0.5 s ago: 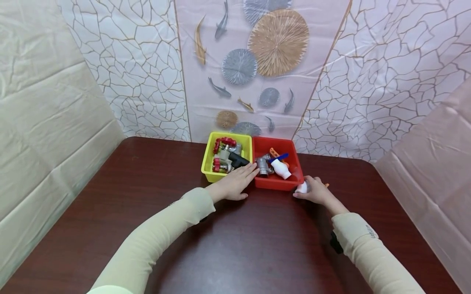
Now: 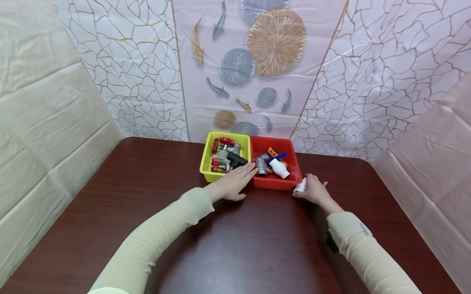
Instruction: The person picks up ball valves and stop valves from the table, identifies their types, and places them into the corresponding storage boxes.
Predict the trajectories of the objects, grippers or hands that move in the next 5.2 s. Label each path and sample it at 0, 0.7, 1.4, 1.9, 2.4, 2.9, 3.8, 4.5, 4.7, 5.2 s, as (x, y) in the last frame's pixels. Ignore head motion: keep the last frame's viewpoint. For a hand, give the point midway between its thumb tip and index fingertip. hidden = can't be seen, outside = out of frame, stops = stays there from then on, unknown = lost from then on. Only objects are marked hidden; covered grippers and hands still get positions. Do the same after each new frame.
white plastic ball valve with orange handle: (303, 187) (308, 182) (314, 169) (303, 160) (287, 158) (275, 160) (267, 167) stops
right hand: (303, 184) (309, 180) (315, 166) (304, 157) (288, 156) (278, 158) (268, 168) (269, 166) (271, 166) (273, 165)

